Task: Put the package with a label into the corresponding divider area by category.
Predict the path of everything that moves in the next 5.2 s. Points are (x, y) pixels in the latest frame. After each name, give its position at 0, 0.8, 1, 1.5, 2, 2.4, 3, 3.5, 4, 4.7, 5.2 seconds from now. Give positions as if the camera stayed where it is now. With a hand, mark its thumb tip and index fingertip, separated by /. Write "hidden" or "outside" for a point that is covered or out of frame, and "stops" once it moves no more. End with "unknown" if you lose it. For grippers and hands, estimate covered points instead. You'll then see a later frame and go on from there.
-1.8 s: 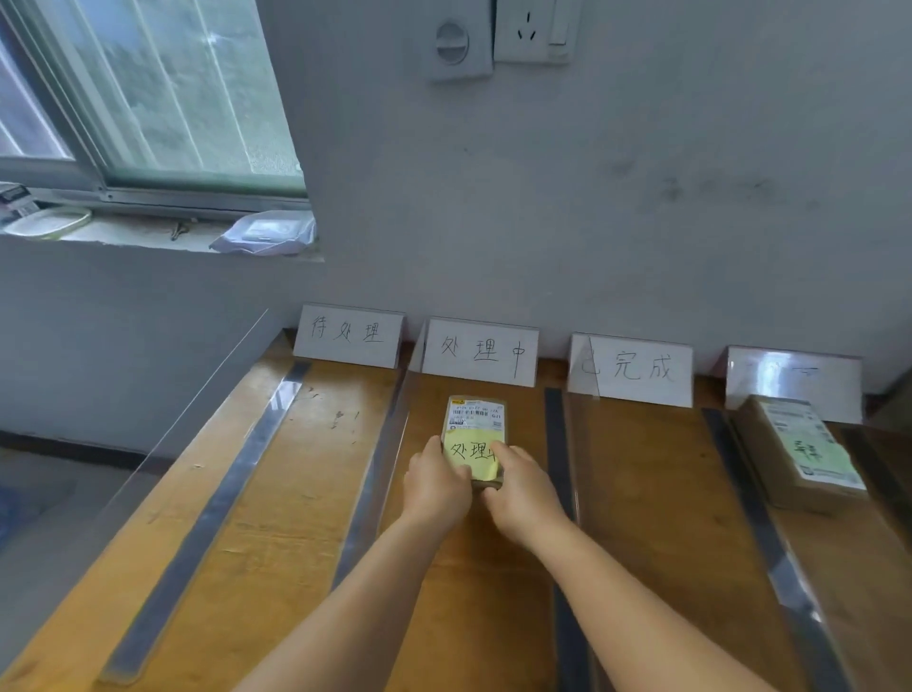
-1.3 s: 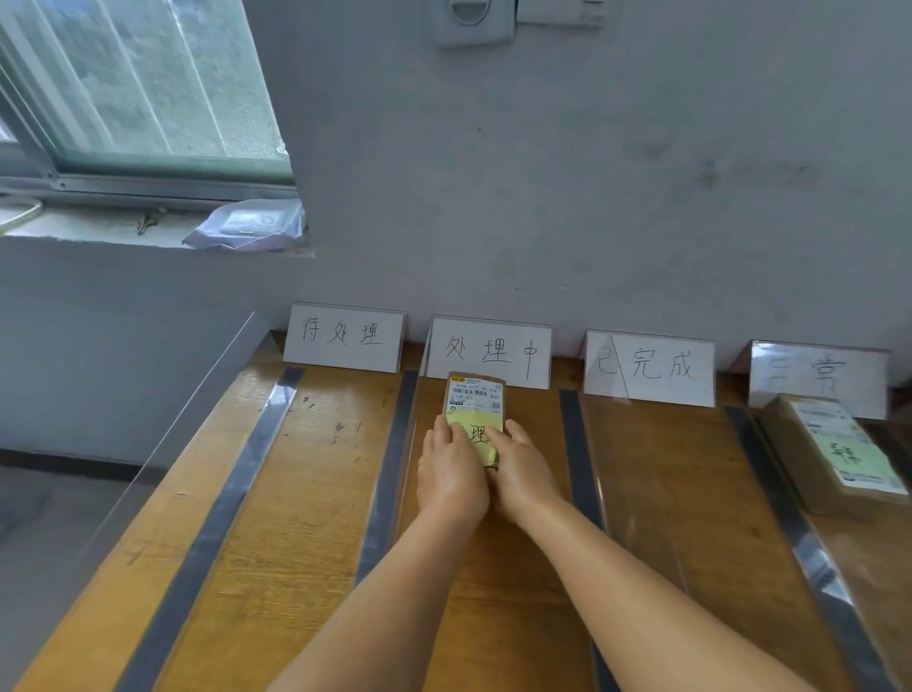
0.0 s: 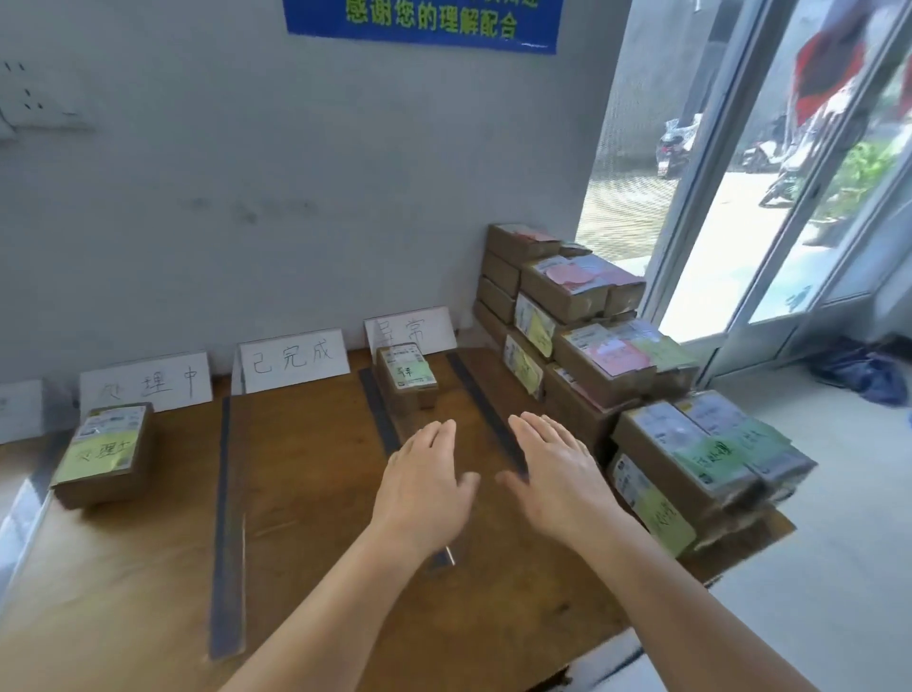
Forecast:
cardboard box with green 待处理 note: (684, 459) (684, 459) (681, 452) (675, 453) (679, 404) (588, 388) (342, 423) (230, 431) (175, 398) (184, 387) (153, 385)
cardboard box with green 已完成 note: (745, 439) (745, 439) (731, 435) (727, 439) (748, 392) (662, 375) (436, 401) (330, 406) (323, 399) (282, 408) (274, 410)
left hand: (476, 457)/(448, 403) (726, 468)/(668, 423) (721, 465)/(639, 425) (711, 472)/(672, 457) (722, 445)/(658, 406) (610, 425)/(560, 387) (323, 469)/(277, 429) (197, 480)/(155, 442) (155, 428)/(128, 402) (169, 409)/(141, 387) (132, 408)/(102, 389)
right hand: (495, 462)/(510, 401) (752, 449)/(775, 412) (757, 455)/(793, 420) (758, 447)/(766, 432) (784, 412)/(796, 392) (700, 396)/(709, 374) (459, 423)/(473, 393) (347, 429)/(366, 399) (334, 402)/(356, 383) (296, 411)/(313, 404) (188, 363)/(211, 345)

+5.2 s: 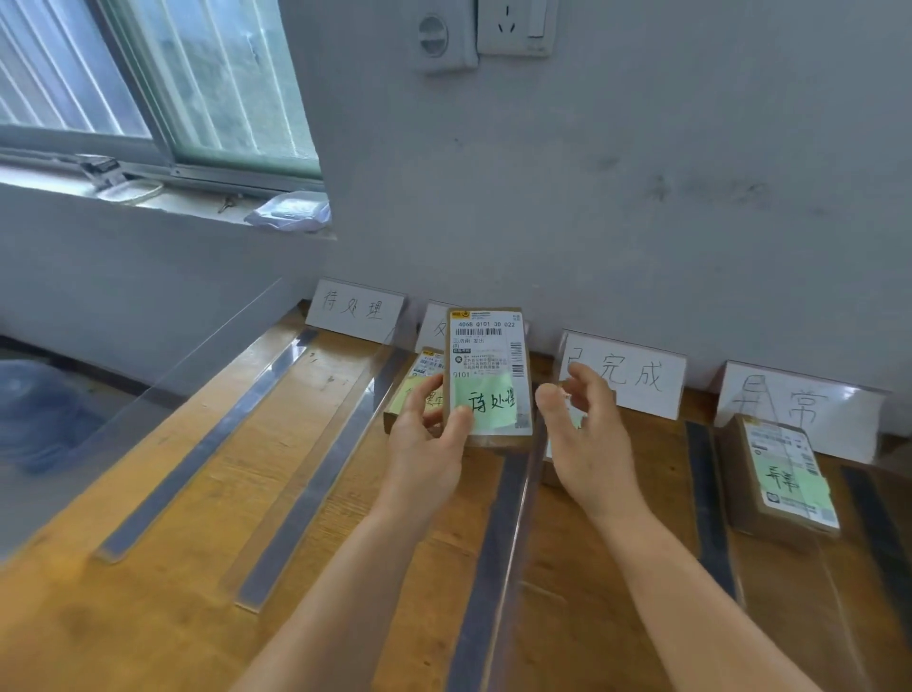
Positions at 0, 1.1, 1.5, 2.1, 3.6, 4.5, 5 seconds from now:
cardboard box with green 待处理 note: (489, 377) (318, 367) (332, 364) (311, 346) hidden hidden hidden
left hand: (468, 405)/(449, 367) (236, 368)/(245, 354) (269, 367)/(279, 354) (274, 368)/(283, 326) outside outside outside
right hand: (540, 382)/(562, 356) (258, 387)/(281, 358) (287, 383)/(307, 355) (293, 379)/(323, 327) outside outside outside

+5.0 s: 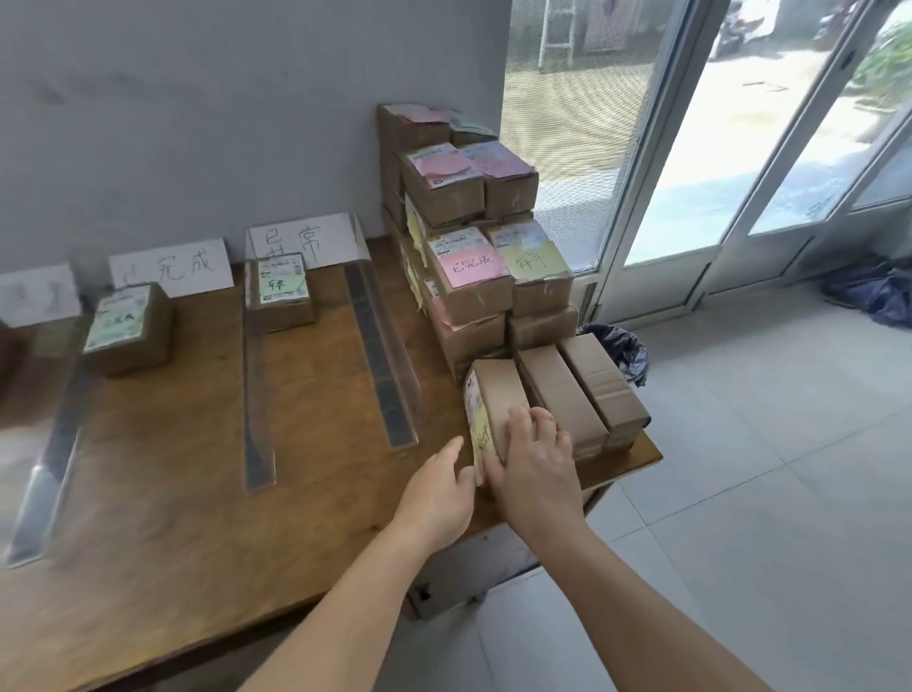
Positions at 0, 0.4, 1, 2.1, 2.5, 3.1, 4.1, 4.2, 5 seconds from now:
cardboard box with yellow 待处理 note: (496, 407) (498, 416) (483, 374) (462, 374) (345, 346) outside outside outside outside
cardboard box with pink 待处理 note: (559, 397) (559, 397) (559, 397) (555, 374) (475, 324) (53, 354) outside outside outside
left hand: (470, 462)/(461, 429) (476, 453)/(485, 441) (458, 413)/(440, 384) (437, 420)/(416, 389) (312, 406)/(292, 370) outside outside outside outside
right hand: (484, 442)/(510, 403) (522, 455)/(539, 423) (540, 453)/(566, 398) (582, 419)/(600, 380) (512, 375)/(527, 333) (47, 412)/(80, 354) outside outside outside

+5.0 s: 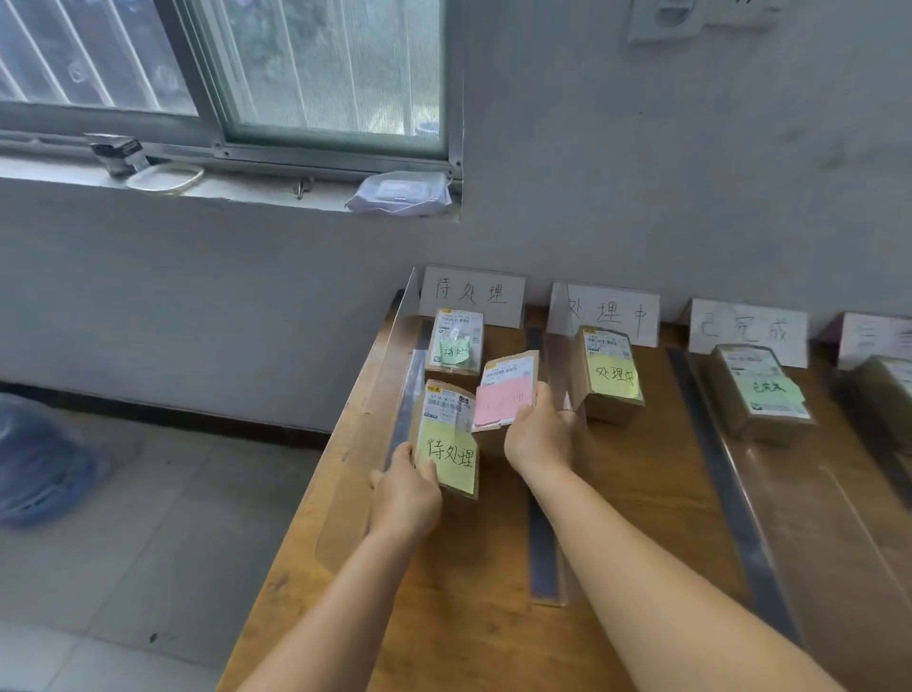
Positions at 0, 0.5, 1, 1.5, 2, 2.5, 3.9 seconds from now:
cardboard box with yellow 待处理 note: (447, 439) (442, 437) (446, 418) (448, 409) (441, 412) (441, 412) hidden
cardboard box with pink 待处理 note: (506, 395) (510, 406) (510, 364) (509, 353) stops
left hand: (424, 453)/(408, 440) (446, 483)/(443, 423) (440, 446)/(449, 403) (457, 441)/(454, 387) (552, 433)/(540, 366) (853, 605)/(838, 503) outside
right hand: (529, 404)/(534, 383) (509, 445)/(499, 414) (512, 399)/(501, 374) (512, 398)/(509, 342) (572, 419)/(600, 354) outside outside

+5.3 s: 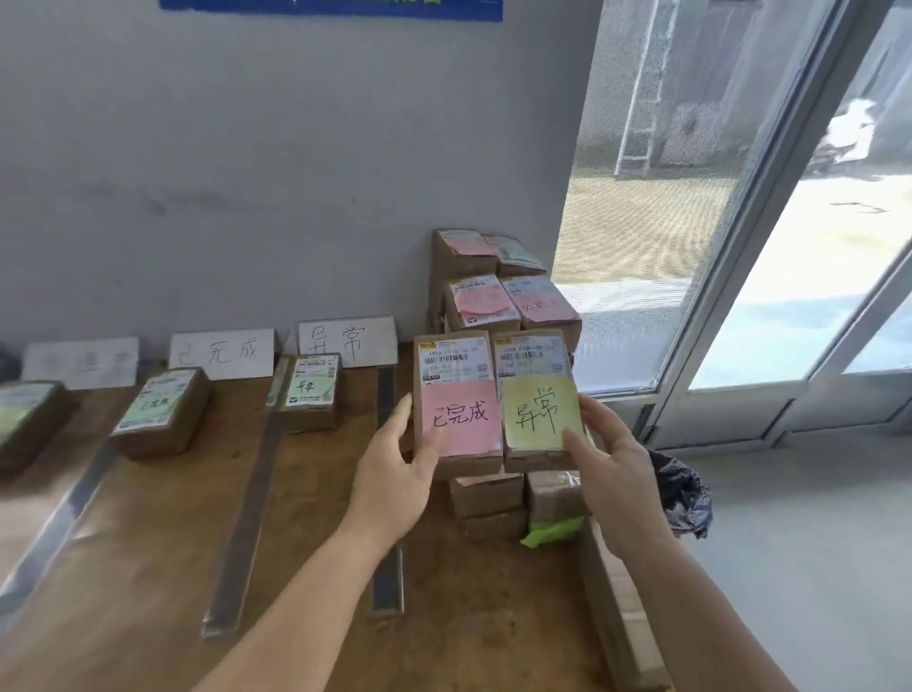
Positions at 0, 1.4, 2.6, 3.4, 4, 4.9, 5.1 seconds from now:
cardboard box with pink 已完成 note: (457, 402) (213, 350) (247, 349) (201, 403) (223, 406) stops
cardboard box with yellow 异常 note: (537, 398) (329, 376) (362, 382) stops
left hand: (445, 422)/(411, 385) (176, 366)/(157, 339) (219, 363)/(201, 341) (171, 417)/(163, 405) (151, 448)/(157, 399) (169, 434)/(170, 382) (195, 444)/(195, 384)
right hand: (565, 430)/(568, 395) (342, 384)/(357, 358) (366, 404)/(353, 377) (193, 440)/(189, 398) (209, 429)/(215, 399) (188, 428)/(217, 372) (207, 441)/(241, 384)

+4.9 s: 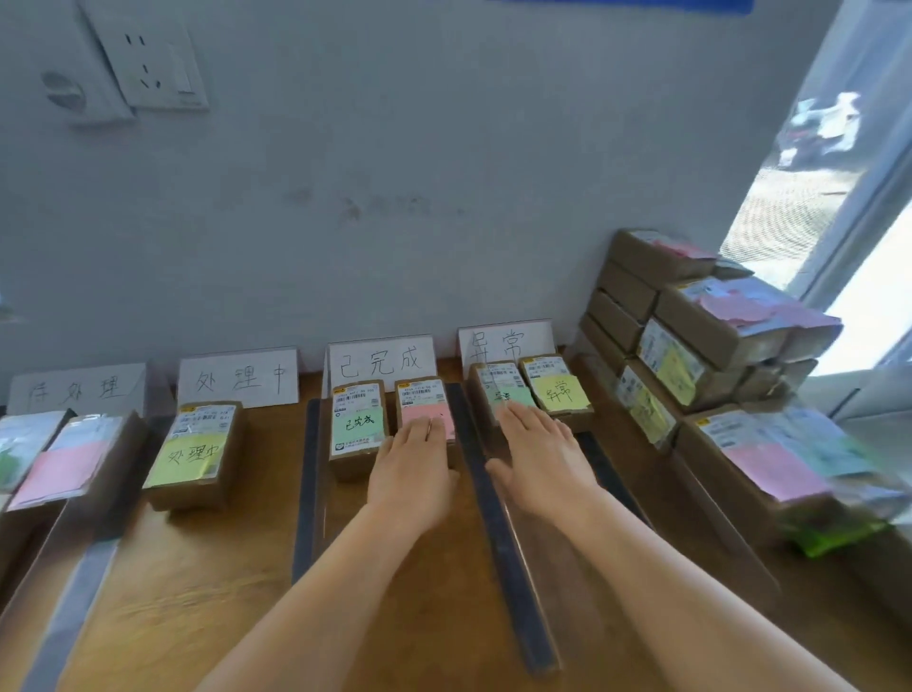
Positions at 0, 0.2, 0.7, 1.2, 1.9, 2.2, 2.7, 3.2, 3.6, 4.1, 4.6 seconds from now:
cardboard box with pink 待处理 note: (748, 464) (748, 464) (748, 464) (748, 464) (748, 455) (772, 451) (839, 493) (861, 545) (833, 572) (840, 574) (882, 557)
cardboard box with small green note: hidden outside outside outside outside outside outside outside outside (902, 667) outside
left hand: (456, 460)/(439, 402) (513, 471)/(492, 406) (723, 491)/(676, 421) (826, 497)/(761, 450) (800, 481)/(762, 472) (831, 471)/(767, 453) outside/(842, 498) outside/(863, 548) outside/(830, 579) outside/(837, 580) outside/(882, 573)
right hand: (485, 453)/(497, 391) (538, 469)/(553, 406) (728, 493)/(747, 434) (842, 497)/(849, 456) (829, 502)/(824, 458) (856, 515)/(860, 464) outside outside outside outside outside

